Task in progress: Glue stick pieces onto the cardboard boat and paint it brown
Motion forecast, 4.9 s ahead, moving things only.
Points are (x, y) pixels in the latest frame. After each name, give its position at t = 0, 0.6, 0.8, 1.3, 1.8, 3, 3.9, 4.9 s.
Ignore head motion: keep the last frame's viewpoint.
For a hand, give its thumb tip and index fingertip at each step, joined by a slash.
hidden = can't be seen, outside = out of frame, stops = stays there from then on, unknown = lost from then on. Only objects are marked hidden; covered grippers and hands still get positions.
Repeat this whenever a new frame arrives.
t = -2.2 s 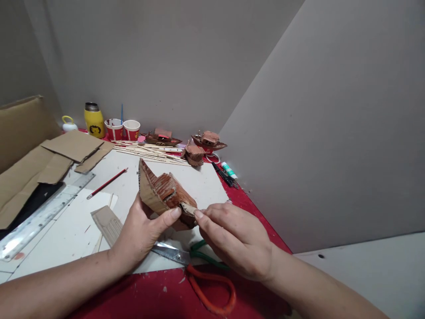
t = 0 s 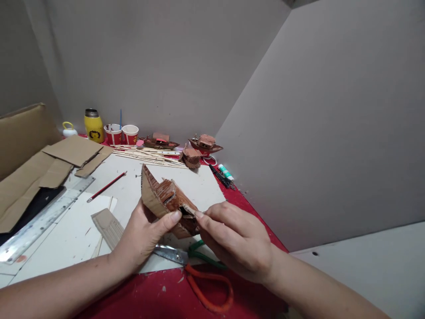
brown cardboard model boat with side awnings: (169, 203) (168, 202) (169, 201) (169, 202) (168, 203) (184, 203) (190, 206) (171, 201)
left hand: (180, 211)/(171, 189) (179, 211)/(168, 186) (178, 211)/(168, 186) (180, 210)/(168, 187) (178, 212)/(165, 187) (177, 203)/(177, 189) (182, 213)/(178, 192) (163, 218)/(157, 204)
right hand: (203, 225)/(194, 228) (202, 227)/(192, 224) (200, 227)/(191, 225) (200, 228)/(190, 226) (198, 228)/(190, 227) (246, 245)/(255, 232) (216, 236)/(211, 236) (239, 243)/(204, 256)

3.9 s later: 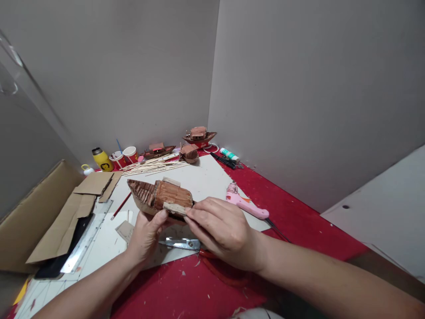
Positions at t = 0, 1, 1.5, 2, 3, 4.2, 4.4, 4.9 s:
brown cardboard model boat with side awnings: (171, 201) (155, 202) (169, 209) (187, 234) (169, 244) (172, 251) stops
left hand: (167, 208)/(168, 193) (159, 216)/(153, 207) (164, 219)/(166, 209) (171, 213)/(168, 199) (157, 203)/(173, 206) (160, 208)/(176, 211) stops
right hand: (188, 217)/(185, 219) (194, 217)/(181, 234) (195, 189)/(183, 197) (199, 189)/(195, 203) (185, 228)/(191, 233) (190, 236)/(197, 237) (190, 236)/(196, 238) (190, 238)/(196, 243)

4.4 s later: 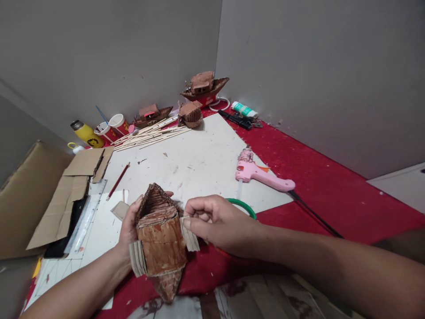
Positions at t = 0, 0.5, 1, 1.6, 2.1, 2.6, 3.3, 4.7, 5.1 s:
brown cardboard model boat with side awnings: (161, 245) (161, 247) (158, 253) (152, 237) (152, 237) (164, 209) (161, 185) stops
right hand: (185, 226)/(192, 229) (185, 229)/(193, 235) (180, 228)/(191, 234) (175, 225)/(181, 223) (181, 193)/(175, 179) (193, 189)/(181, 175) (190, 181)/(183, 171) (180, 194)/(173, 186) (179, 196)/(170, 181)

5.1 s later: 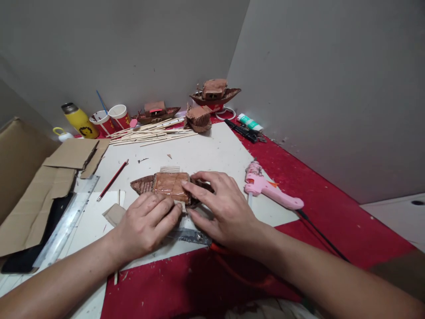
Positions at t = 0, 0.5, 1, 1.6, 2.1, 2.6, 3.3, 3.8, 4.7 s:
brown cardboard model boat with side awnings: (171, 188) (172, 188) (173, 187) (172, 187) (172, 187) (172, 191) (178, 196) (174, 202) (174, 205)
left hand: (172, 217)/(182, 208) (168, 220)/(181, 210) (165, 223)/(179, 210) (168, 222)/(181, 210) (170, 219)/(183, 209) (140, 207)/(136, 181) (164, 228)/(173, 192) (164, 231)/(175, 200) (176, 215)/(180, 196)
right hand: (191, 204)/(182, 186) (185, 205)/(179, 172) (187, 202)/(179, 171) (186, 203)/(179, 170) (185, 204)/(178, 169) (190, 205)/(178, 167) (196, 217)/(199, 157) (194, 227)/(197, 168) (200, 216)/(192, 205)

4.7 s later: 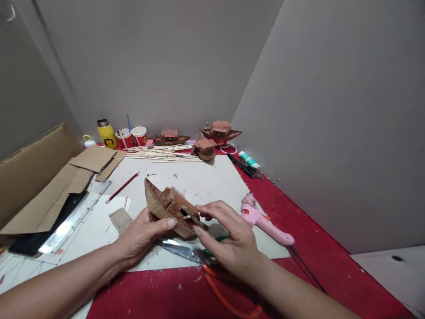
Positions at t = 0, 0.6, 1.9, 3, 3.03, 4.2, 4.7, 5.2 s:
brown cardboard model boat with side awnings: (178, 213) (173, 208) (187, 201) (182, 213) stops
left hand: (179, 221)/(184, 208) (172, 213)/(174, 198) (175, 219)/(169, 199) (169, 207)/(162, 183) (167, 205)/(159, 182) (167, 232)/(167, 238) (172, 236)/(173, 246) (172, 235)/(172, 243)
right hand: (199, 226)/(194, 213) (196, 221)/(195, 196) (187, 221)/(203, 176) (186, 229)/(195, 183) (187, 228)/(195, 183) (189, 232)/(180, 228) (189, 236)/(180, 233) (190, 235)/(179, 229)

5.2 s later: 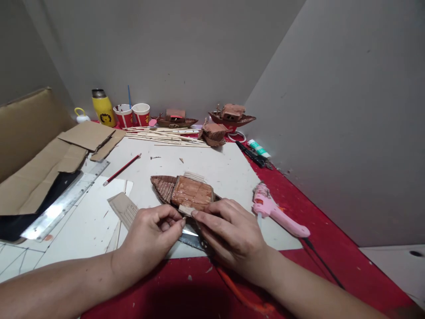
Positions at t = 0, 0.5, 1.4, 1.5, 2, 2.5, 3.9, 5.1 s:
brown cardboard model boat with side awnings: (191, 196) (192, 193) (195, 189) (196, 189) (195, 189) (193, 189) (197, 187) (195, 191)
left hand: (182, 222)/(181, 231) (174, 197)/(166, 185) (184, 191)/(173, 163) (189, 195)/(178, 161) (189, 203)/(187, 171) (188, 203)/(187, 173) (180, 195)/(182, 181) (191, 214)/(194, 216)
right hand: (204, 223)/(192, 216) (204, 221)/(193, 213) (210, 207)/(209, 184) (206, 208)/(209, 175) (198, 208)/(204, 171) (198, 209)/(203, 174) (202, 207)/(203, 171) (200, 210)/(203, 172)

